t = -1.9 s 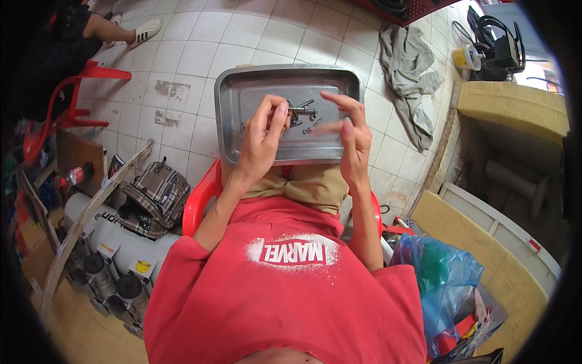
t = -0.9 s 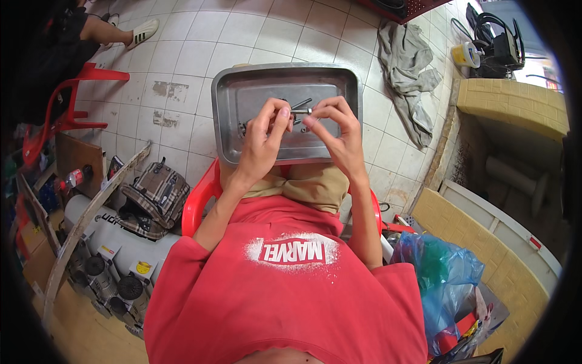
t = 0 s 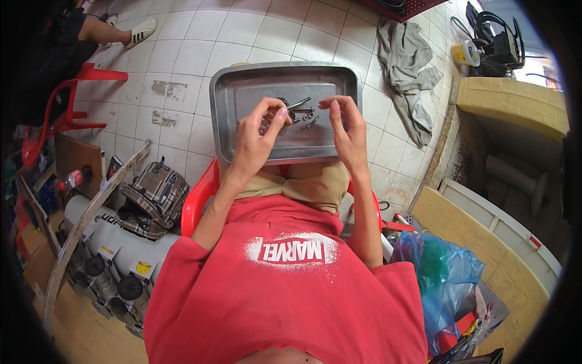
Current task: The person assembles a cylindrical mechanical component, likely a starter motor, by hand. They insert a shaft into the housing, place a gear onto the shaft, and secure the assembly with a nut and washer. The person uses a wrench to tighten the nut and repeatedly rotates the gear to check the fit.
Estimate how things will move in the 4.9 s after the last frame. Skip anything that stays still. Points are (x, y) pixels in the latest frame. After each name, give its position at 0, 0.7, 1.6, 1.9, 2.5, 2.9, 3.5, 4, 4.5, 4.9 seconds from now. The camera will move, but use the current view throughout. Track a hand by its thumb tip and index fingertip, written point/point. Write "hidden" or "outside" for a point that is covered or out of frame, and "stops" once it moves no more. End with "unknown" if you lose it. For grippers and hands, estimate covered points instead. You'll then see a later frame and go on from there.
cylindrical metal housing with shaft and gear: (280, 114) (280, 114) (270, 109) (261, 110) (254, 116) (254, 115) (271, 136) (269, 140) (283, 135) (297, 125)
left hand: (285, 110)/(287, 111) (272, 131)/(258, 114) (258, 100)/(275, 102) (248, 104)/(268, 102) (243, 100)/(262, 103) (254, 108)/(264, 97) (298, 163)/(293, 106) (301, 174)/(298, 107) (300, 164)/(307, 108) (303, 139)/(323, 96)
right hand: (329, 104)/(325, 102) (314, 125)/(315, 114) (295, 140)/(298, 130) (287, 140)/(286, 148) (286, 136)/(292, 128) (289, 140)/(291, 133) (314, 131)/(307, 127) (322, 126)/(308, 122) (332, 115)/(313, 113) (340, 120)/(335, 126)

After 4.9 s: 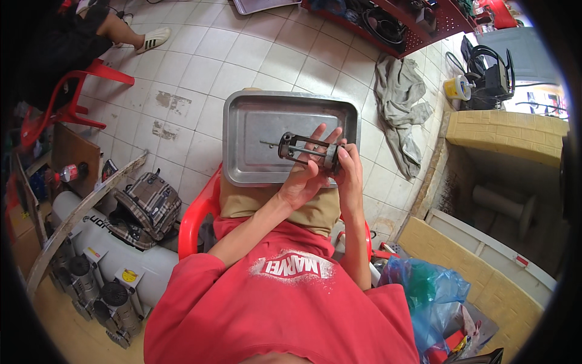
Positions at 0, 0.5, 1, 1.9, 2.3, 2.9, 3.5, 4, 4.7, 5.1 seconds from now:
cylindrical metal housing with shaft and gear: (309, 151) (317, 150) (311, 148) (281, 129) (293, 96) (288, 103) (282, 100) (279, 101) (292, 95) (301, 94)
left hand: (310, 164)/(327, 127) (301, 135)/(318, 130) (317, 161)/(306, 123) (295, 150)/(294, 108) (307, 117)/(304, 77) (302, 124)/(299, 82) (296, 120)/(292, 79) (292, 122)/(288, 79) (308, 117)/(302, 74) (317, 117)/(310, 75)
right hand: (342, 150)/(336, 155) (327, 156)/(340, 149) (351, 147)/(329, 145) (325, 137)/(321, 142) (340, 103)/(331, 108) (331, 117)/(334, 104) (329, 114)/(334, 102) (335, 107)/(329, 103) (348, 102)/(335, 99) (355, 102)/(345, 98)

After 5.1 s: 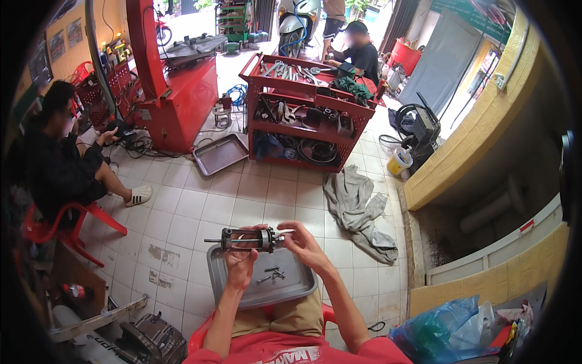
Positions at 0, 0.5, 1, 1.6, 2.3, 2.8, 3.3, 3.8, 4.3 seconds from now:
cylindrical metal housing with shaft and gear: (248, 240) (246, 243) (244, 243) (236, 243) (255, 242) (249, 246) (242, 248) (250, 252) (252, 253)
left hand: (258, 251)/(249, 227) (254, 256)/(247, 229) (253, 255)/(245, 228) (247, 255)/(238, 229) (267, 255)/(258, 224) (258, 260)/(249, 229) (254, 262)/(245, 230) (259, 264)/(250, 235) (264, 265)/(252, 237)
right hand: (284, 234)/(279, 233) (282, 237)/(275, 237) (274, 237)/(271, 239) (271, 242)/(268, 233) (289, 233)/(285, 242) (280, 239)/(277, 244) (281, 239)/(277, 237) (278, 249)/(278, 248) (282, 246)/(275, 251)

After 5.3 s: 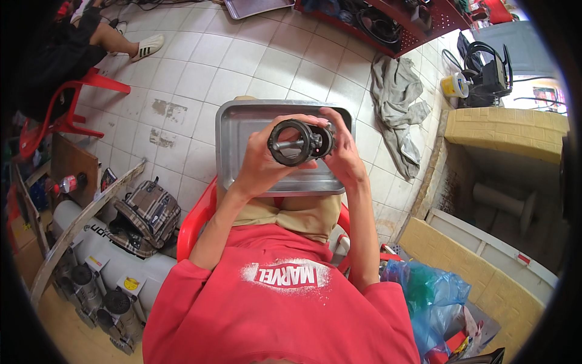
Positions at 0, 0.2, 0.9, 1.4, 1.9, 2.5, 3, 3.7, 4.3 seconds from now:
cylindrical metal housing with shaft and gear: (299, 142) (299, 146) (290, 143) (281, 141) (279, 144) (277, 146) (282, 147) stops
left hand: (320, 166)/(313, 120) (319, 168)/(313, 123) (307, 170)/(301, 123) (297, 168)/(292, 121) (295, 171)/(290, 122) (297, 172)/(291, 125) (300, 175)/(293, 128) stops
right hand: (329, 136)/(322, 110) (327, 139)/(323, 118) (320, 144)/(314, 122) (321, 142)/(314, 140) (314, 150)/(314, 140) (321, 144)/(318, 143) (313, 158)/(317, 146) (317, 147)/(319, 146) (313, 154)/(311, 145)

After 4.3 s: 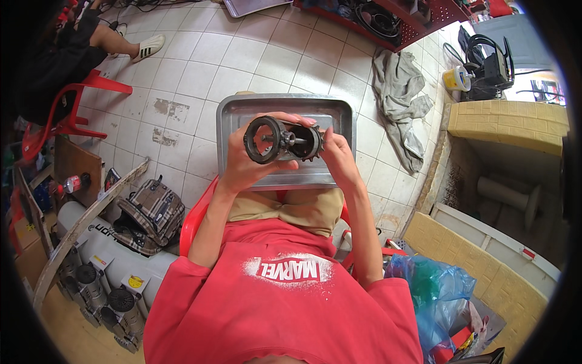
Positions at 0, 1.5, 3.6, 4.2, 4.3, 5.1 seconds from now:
cylindrical metal housing with shaft and gear: (282, 141) (281, 141) (276, 134) (283, 136) (283, 137) (295, 135)

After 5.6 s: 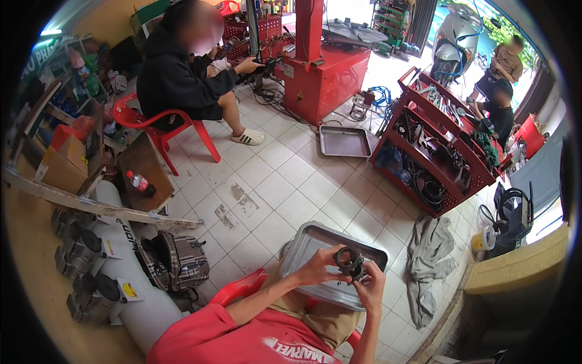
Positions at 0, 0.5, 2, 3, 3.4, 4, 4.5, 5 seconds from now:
cylindrical metal housing with shaft and gear: (350, 263) (349, 258) (343, 259) (338, 253) (338, 256) stops
left hand: (348, 281)/(356, 255) (348, 276)/(355, 247) (345, 276)/(352, 251) (347, 270)/(351, 245) (345, 272)/(350, 247) (347, 274)/(351, 246) stops
right hand: (352, 278)/(360, 275) (356, 281)/(358, 277) (353, 278)/(365, 268) (361, 266)/(357, 261) (352, 273)/(354, 268) (354, 272)/(352, 267) (349, 277)/(363, 267) (359, 271)/(365, 264)

